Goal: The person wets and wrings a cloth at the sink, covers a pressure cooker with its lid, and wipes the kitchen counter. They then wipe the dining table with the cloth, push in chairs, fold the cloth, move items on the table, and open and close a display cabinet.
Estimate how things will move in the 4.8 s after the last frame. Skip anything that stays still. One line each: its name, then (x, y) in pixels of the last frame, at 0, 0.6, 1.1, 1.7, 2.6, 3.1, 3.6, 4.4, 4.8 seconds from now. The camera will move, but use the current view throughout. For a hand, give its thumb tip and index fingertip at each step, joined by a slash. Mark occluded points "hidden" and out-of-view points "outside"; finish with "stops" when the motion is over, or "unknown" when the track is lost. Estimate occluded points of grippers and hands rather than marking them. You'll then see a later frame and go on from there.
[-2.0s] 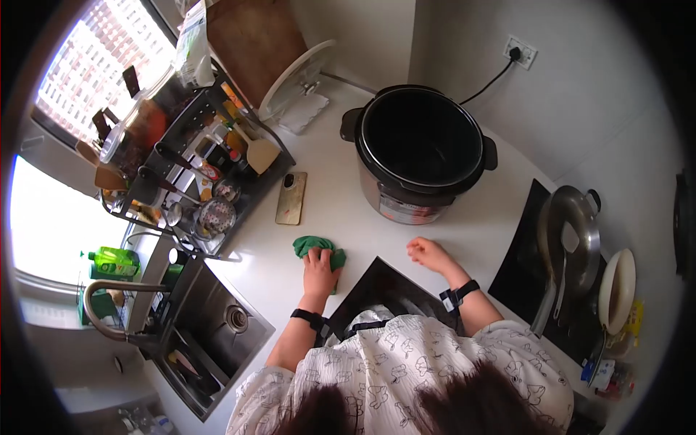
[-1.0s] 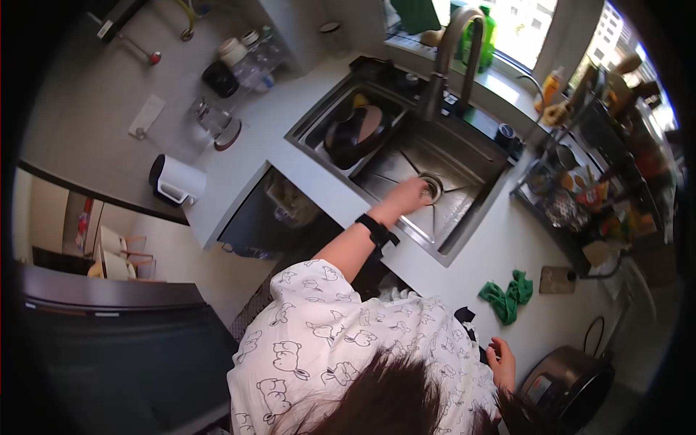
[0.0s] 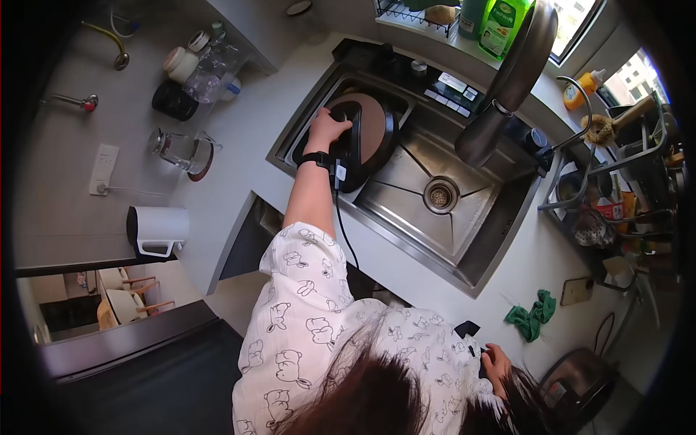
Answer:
brown and black pressure cooker lid: (357, 139) (269, 117) (335, 137) (389, 242) (581, 327) (564, 322) (570, 364) (592, 433) (594, 417)
left hand: (349, 124)/(328, 115) (279, 141)/(257, 132) (292, 146)/(290, 146) (389, 283)/(353, 220) (564, 323)/(593, 308) (545, 327)/(603, 291) (562, 362)/(606, 328) (602, 356)/(614, 331) (580, 307)/(587, 295)
right hand: (484, 356)/(489, 346) (500, 346)/(503, 335) (503, 355)/(506, 344) (507, 355)/(510, 344) (567, 370)/(588, 351) (533, 320)/(573, 294) (549, 357)/(581, 340) unknown

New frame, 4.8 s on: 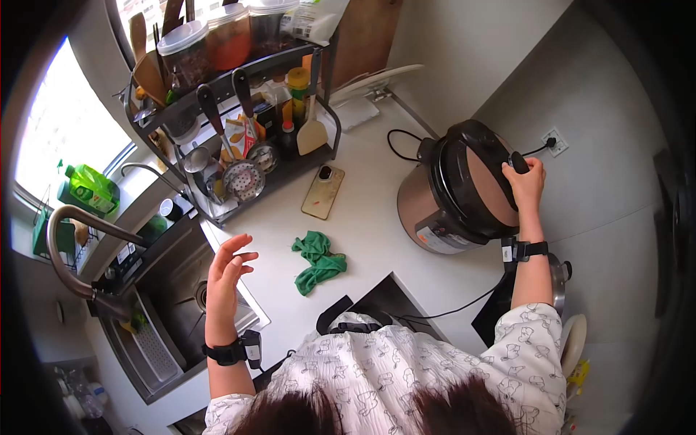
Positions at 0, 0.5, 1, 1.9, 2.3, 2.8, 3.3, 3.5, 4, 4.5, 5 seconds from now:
green cloth: (319, 261) (319, 261) (319, 261) (319, 261) (319, 261) (319, 261) (319, 261) (320, 258) (320, 270) (387, 207) (220, 271)
brown and black pressure cooker lid: (485, 178) (488, 180) (479, 177) (500, 162) stops
electric pressure cooker body: (437, 207) (437, 207) (437, 207) (439, 212) (452, 212) (465, 194) (466, 187) stops
left hand: (240, 259)/(244, 238) (225, 258)/(230, 241) (230, 262)/(235, 245) (390, 220)/(382, 210) (427, 209)/(418, 205) (456, 179)/(444, 172) (428, 225)/(423, 220) (342, 253)/(332, 250) (302, 310)/(298, 297) (251, 372)/(248, 364) (238, 392)/(233, 385)
right hand: (506, 164)/(526, 161) (503, 164)/(522, 159) (488, 160)/(516, 162) (526, 214)/(507, 207) (519, 205)/(508, 196) (528, 208)/(519, 201) (538, 202)/(526, 197) (502, 240)/(497, 237) (335, 290)/(324, 275) (387, 226)/(377, 205) (221, 284)/(209, 285)

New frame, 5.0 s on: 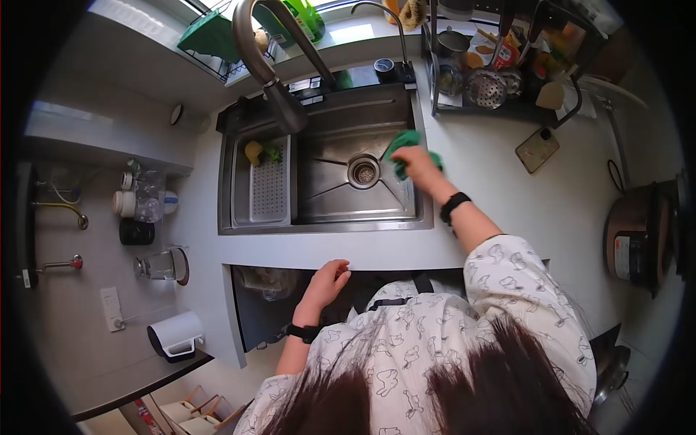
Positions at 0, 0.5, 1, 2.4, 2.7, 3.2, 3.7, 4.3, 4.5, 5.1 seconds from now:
green cloth: (409, 152) (476, 157) (403, 229) (410, 274) (408, 282) (379, 324) (364, 362) (360, 356) (357, 358) (339, 408)
gold smartphone: (537, 150) (537, 150) (537, 150) (534, 150) (527, 155) hidden hidden (465, 207) (461, 203) (338, 346)
left hand: (347, 274)/(345, 265) (337, 284)/(335, 274) (370, 274)/(367, 263) (399, 255)/(409, 252) (393, 273)/(399, 267) (361, 323)/(365, 314) (348, 364)/(350, 356) (347, 361)/(347, 351) (343, 364)/(343, 355) (322, 416)/(325, 408)
right hand: (408, 163)/(394, 157) (485, 175)/(472, 160) (417, 245)/(401, 239) (538, 146)/(547, 152) (515, 148)/(528, 136) (476, 208)/(492, 163) (469, 243)/(481, 204) (463, 240)/(472, 209) (460, 232)/(466, 204) (350, 354)/(335, 336)

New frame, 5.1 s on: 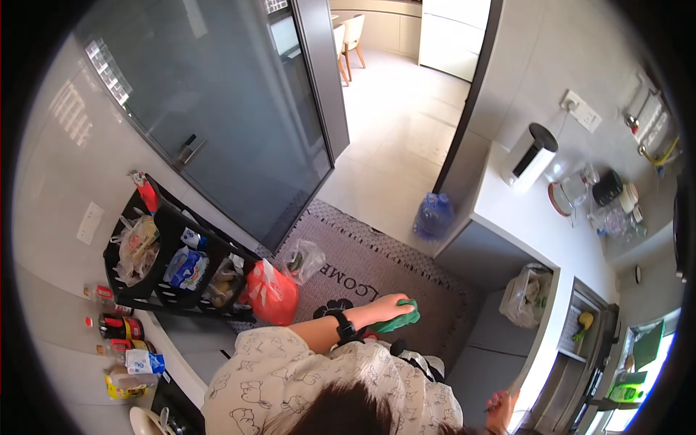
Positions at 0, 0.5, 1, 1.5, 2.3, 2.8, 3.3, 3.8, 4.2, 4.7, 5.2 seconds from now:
green cloth: (398, 318) (347, 236) (342, 158) (339, 111) (367, 60) (386, 33) (377, 17) (370, 11) (357, 12) (343, 14) (330, 16)
gold smartphone: (472, 357) (424, 217) (403, 130) (411, 83) (408, 39) (406, 27) (392, 11) (383, 3) outside outside hidden
left hand: (414, 309)/(408, 305) (354, 219)/(348, 220) (295, 245)/(292, 253) (346, 89)/(344, 94) (368, 44)/(366, 48) (387, 22)/(388, 23) (376, 8)/(377, 10) (369, 3)/(370, 5) (354, 5)/(354, 6) (340, 7)/(341, 9) (327, 9)/(327, 11)
right hand: (496, 397)/(510, 386) (432, 230)/(436, 217) (405, 135)/(410, 131) (408, 84)/(418, 87) (408, 39)/(412, 40) (406, 26)/(411, 28) (393, 11)/(394, 11) (384, 2)/(385, 2) outside outside (351, 1)/outside

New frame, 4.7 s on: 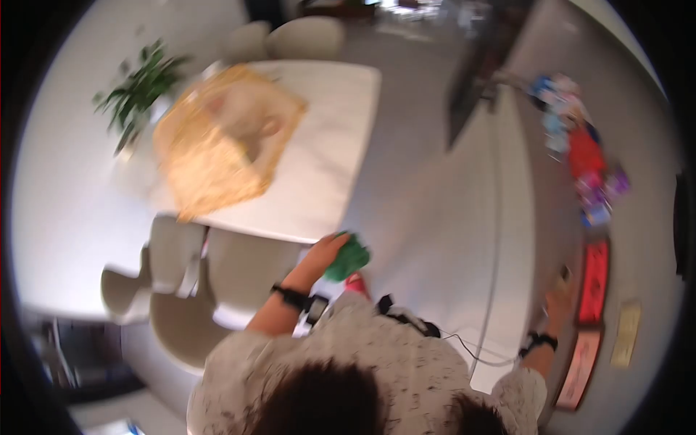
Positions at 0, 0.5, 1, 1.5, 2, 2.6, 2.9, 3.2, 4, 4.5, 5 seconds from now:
green cloth: (348, 257) (319, 194) (338, 117) (329, 102) (315, 127) (310, 106) (287, 100) (277, 92) (291, 93) stops
yellow mesh food cover: (226, 139) (226, 139) (226, 139) (224, 134) (193, 89) (162, 113) (164, 108) (178, 96) (188, 91) stops
metal spoon: hidden (275, 78) (275, 78) (275, 78) (275, 78) (275, 78) (275, 78) (275, 78) (281, 84) (285, 84) (247, 98)
left hand: (348, 235)/(355, 242) (316, 179)/(324, 179) (293, 150)/(282, 142) (226, 188)/(217, 193) (144, 134)/(142, 137) (132, 152)/(131, 158) (139, 135)/(137, 141) (154, 114)/(152, 119) (159, 112)/(158, 116) (160, 117)/(160, 120) (163, 119)/(163, 122)
right hand: (554, 287)/(569, 279) (537, 221)/(549, 217) (340, 120)/(336, 112) (323, 99)/(316, 87) (334, 134)/(318, 129) (301, 109)/(296, 99) (293, 109)/(280, 102) (276, 97)/(265, 93) (283, 75)/(280, 75) (289, 77)/(286, 76) (253, 95)/(251, 95)

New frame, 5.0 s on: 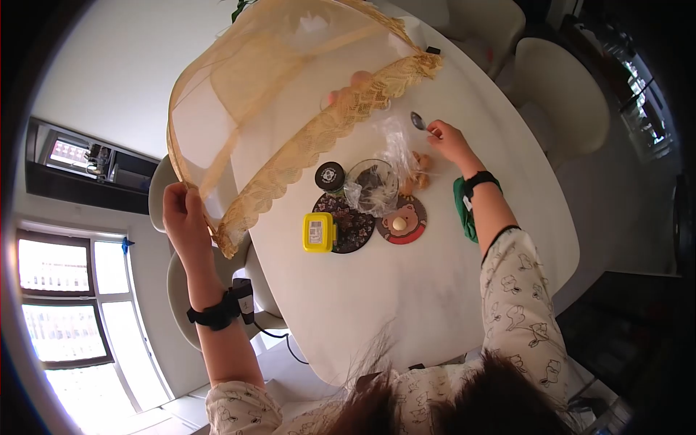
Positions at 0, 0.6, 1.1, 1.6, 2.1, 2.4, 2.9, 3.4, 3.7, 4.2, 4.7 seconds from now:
green cloth: (464, 207) (464, 207) (464, 207) (464, 207) (464, 207) (488, 173) (486, 102) (561, 248) (543, 286) (482, 319) (521, 140)
yellow mesh food cover: (283, 103) (273, 134) (274, 136) (272, 121) (286, 99) (290, 98) (297, 94) (324, 108) (336, 155) (340, 182) (345, 177)
metal spoon: (423, 124) (427, 177) (406, 195) (385, 165) (420, 152) (421, 143) (421, 143) (421, 143) (421, 143) hidden hidden
left hand: (190, 190)/(192, 191) (195, 178)/(195, 175) (185, 188)/(186, 187) (185, 187)/(185, 184) (196, 177)/(198, 177) (198, 174)/(201, 174) (206, 176)/(206, 172) (285, 201)/(281, 198) (308, 271)/(305, 270) (329, 293)/(322, 292) (358, 352)/(340, 346)
right hand: (431, 136)/(429, 131) (452, 192)/(443, 183) (418, 212)/(412, 203) (394, 182)/(393, 174) (429, 161)/(430, 149) (472, 185)/(476, 163) (475, 101)/(479, 88) (568, 230)/(578, 221) (536, 284)/(549, 268) (481, 317)/(479, 302) (515, 141)/(513, 123)

